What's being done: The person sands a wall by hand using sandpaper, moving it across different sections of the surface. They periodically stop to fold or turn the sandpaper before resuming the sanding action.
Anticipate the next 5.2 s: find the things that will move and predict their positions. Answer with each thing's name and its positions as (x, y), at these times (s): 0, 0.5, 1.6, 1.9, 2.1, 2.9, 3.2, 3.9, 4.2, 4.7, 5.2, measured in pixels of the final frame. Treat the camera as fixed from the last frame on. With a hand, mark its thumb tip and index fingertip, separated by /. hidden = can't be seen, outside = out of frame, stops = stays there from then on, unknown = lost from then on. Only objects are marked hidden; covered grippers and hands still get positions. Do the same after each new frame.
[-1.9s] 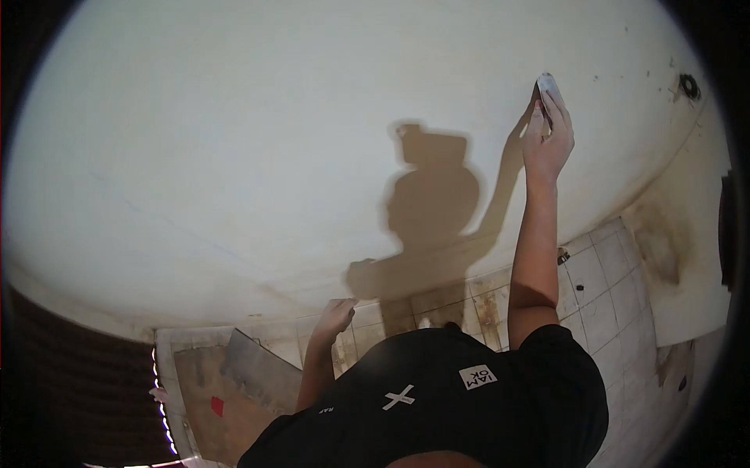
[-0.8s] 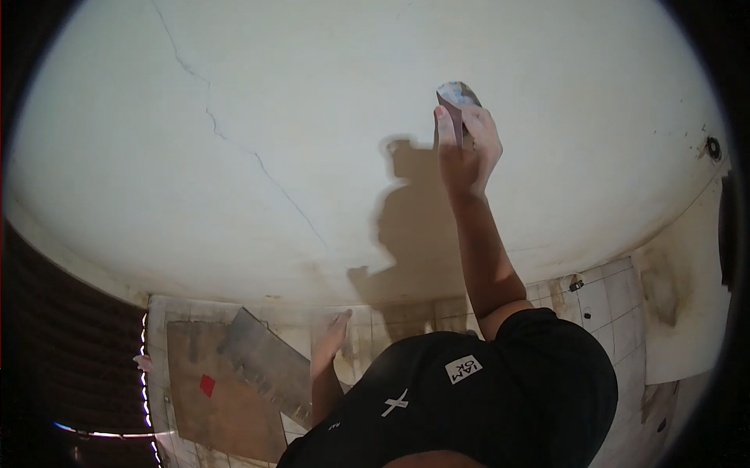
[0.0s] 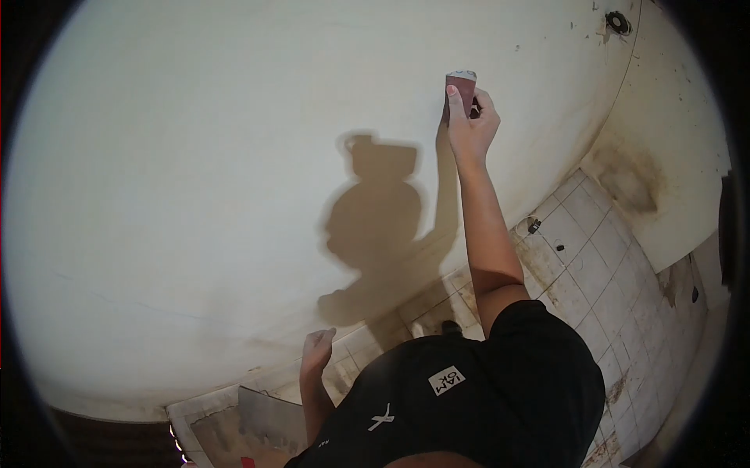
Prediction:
folded maroon sandpaper with pale backing: (461, 91) (536, 90) (520, 107) (496, 82) (458, 77) (237, 303) (251, 367) (122, 300) (149, 277) (470, 143) (491, 192)
left hand: (332, 328)/(327, 346) (387, 297)/(378, 308) (424, 280)/(417, 296) (391, 296)/(386, 314) (364, 311)/(360, 328) (260, 346)/(274, 331) (220, 373)/(230, 332) (148, 309)/(126, 299) (177, 269)/(148, 268) (476, 174)/(477, 143) (475, 196)/(481, 195)
right hand: (450, 88)/(457, 91) (534, 83)/(535, 86) (528, 97)/(523, 93) (497, 77)/(492, 71) (453, 77)/(449, 71) (237, 292)/(233, 290) (246, 345)/(248, 346) (342, 251)/(342, 218) (416, 225)/(421, 195) (501, 200)/(505, 179) (507, 185)/(489, 172)

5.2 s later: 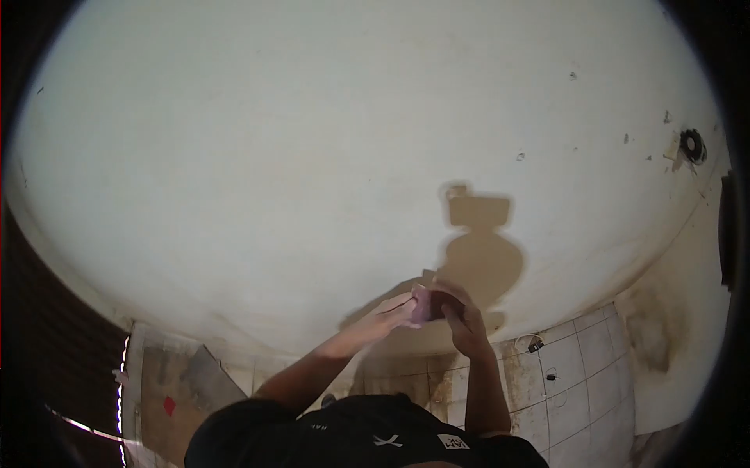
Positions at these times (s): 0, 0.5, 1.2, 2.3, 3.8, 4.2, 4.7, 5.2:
folded maroon sandpaper with pale backing: (431, 305) (408, 151) (472, 52) (441, 11) (390, 101) (401, 153) (463, 269) (548, 265)
left hand: (412, 302)/(427, 303) (369, 323)/(382, 324) (317, 307)/(333, 314) (275, 310)/(289, 314) (297, 340)/(315, 345) (302, 340)/(322, 342) (329, 343)/(343, 359) (350, 331)/(344, 330)
right hand: (445, 306)/(438, 285) (420, 180)/(398, 147) (447, 73)/(463, 42) (418, 30)/(437, 7) (365, 126)/(369, 87) (380, 180)/(384, 147) (467, 266)/(467, 256) (559, 272)/(548, 256)

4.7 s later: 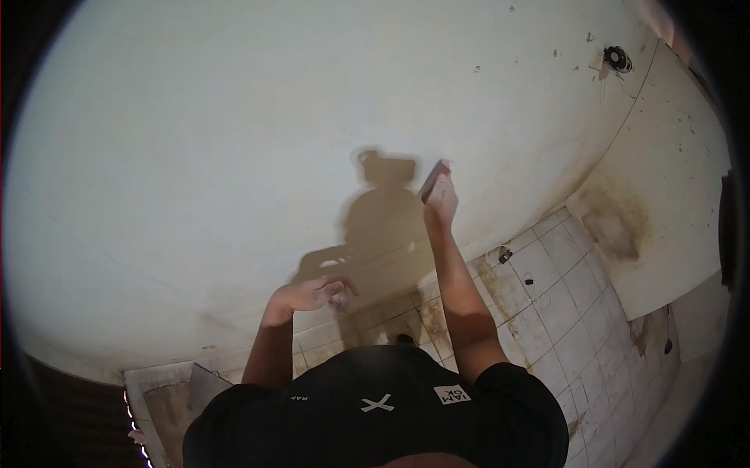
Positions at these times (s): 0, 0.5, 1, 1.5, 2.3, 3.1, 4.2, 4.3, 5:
folded maroon sandpaper with pale backing: (435, 180) (507, 164) (428, 106) (405, 109) (470, 97) (348, 119) (347, 109) (333, 113) (423, 106)
left hand: (340, 282)/(355, 296) (351, 267)/(342, 271) (361, 294)/(353, 295) (352, 293)/(344, 294) (293, 288)/(305, 286) (260, 295)/(272, 291) (301, 295)/(312, 294) (301, 281)/(315, 274) (336, 244)/(350, 233)
right hand: (440, 175)/(435, 169) (519, 167)/(504, 158) (400, 125)/(418, 96) (392, 137)/(386, 113) (449, 107)/(467, 92) (342, 142)/(343, 112) (340, 137)/(333, 108) (335, 144)/(325, 115) (414, 133)/(418, 105)

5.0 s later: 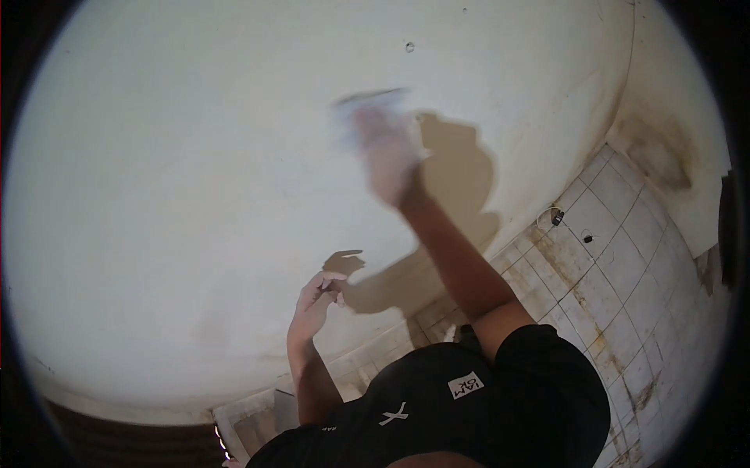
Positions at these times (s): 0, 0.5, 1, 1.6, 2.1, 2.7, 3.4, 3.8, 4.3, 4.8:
folded maroon sandpaper with pale backing: (370, 117) (333, 153) (329, 157) (382, 129) (416, 91) (319, 117) (327, 124) (280, 159) (281, 187) (227, 240)
left hand: (333, 293)/(344, 278) (337, 288)/(334, 266) (319, 285)/(311, 266) (304, 294)/(294, 277) (301, 300)/(298, 287) (291, 302)/(290, 302) (283, 309)/(281, 310) (283, 313)/(282, 315) (271, 333)/(269, 335) (253, 348)/(251, 349)
right hand: (374, 151)/(362, 119) (356, 175)/(332, 148) (350, 179)/(330, 149) (378, 164)/(371, 140) (401, 121)/(387, 102) (323, 167)/(314, 140) (347, 134)/(339, 115) (301, 183)/(293, 163) (316, 178)/(309, 161) (257, 226)/(239, 213)

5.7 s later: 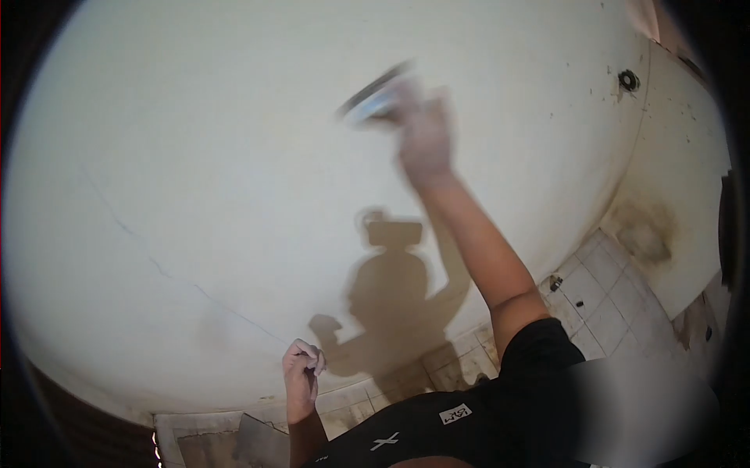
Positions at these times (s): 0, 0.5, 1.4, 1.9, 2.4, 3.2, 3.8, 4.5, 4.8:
folded maroon sandpaper with pale backing: (380, 98) (335, 286) (456, 322) (473, 323) (484, 330) (486, 330) (491, 328) (489, 350) (481, 351)
left hand: (312, 357)/(309, 357) (309, 361)/(307, 352) (461, 335)/(451, 313) (473, 336)/(468, 309) (485, 340)/(482, 314) (491, 342)/(480, 319) (498, 340)/(485, 315) (496, 353)/(482, 341) (472, 346)/(471, 333)
right hand: (409, 122)/(401, 96) (349, 296)/(340, 283) (471, 319)/(463, 301) (483, 319)/(469, 295) (492, 319)/(482, 276) (511, 320)/(512, 317) (509, 328)/(499, 313) (493, 350)/(484, 337) (483, 350)/(475, 336)

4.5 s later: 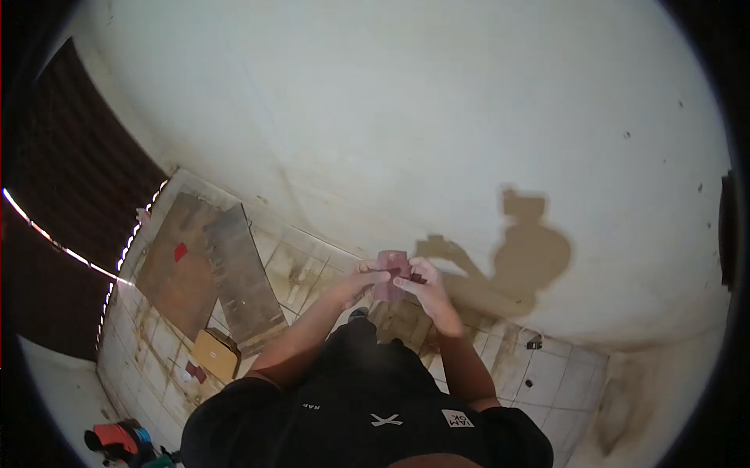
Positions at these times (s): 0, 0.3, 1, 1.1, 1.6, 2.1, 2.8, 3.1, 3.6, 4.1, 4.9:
folded maroon sandpaper with pale backing: (393, 275) (384, 265) (282, 122) (299, 129) (278, 131) (360, 155) (292, 133) (341, 141) (434, 251) (457, 275) (443, 66)
left hand: (388, 278)/(397, 263) (376, 246)/(396, 246) (295, 129)/(282, 124) (320, 134)/(302, 126) (289, 133)/(284, 130) (372, 168)/(365, 156) (296, 142)/(299, 138) (347, 152)/(345, 141) (413, 237)/(428, 238) (453, 284)/(454, 260) (452, 97)/(444, 58)
right hand: (397, 280)/(403, 264) (386, 266)/(394, 250) (402, 234)/(392, 228) (402, 236)/(391, 231) (408, 215)/(403, 211) (406, 225)/(402, 222) (396, 217)/(390, 212) (400, 229)/(394, 221) (449, 239)/(449, 230) (467, 274)/(468, 257) (527, 253)/(534, 233)

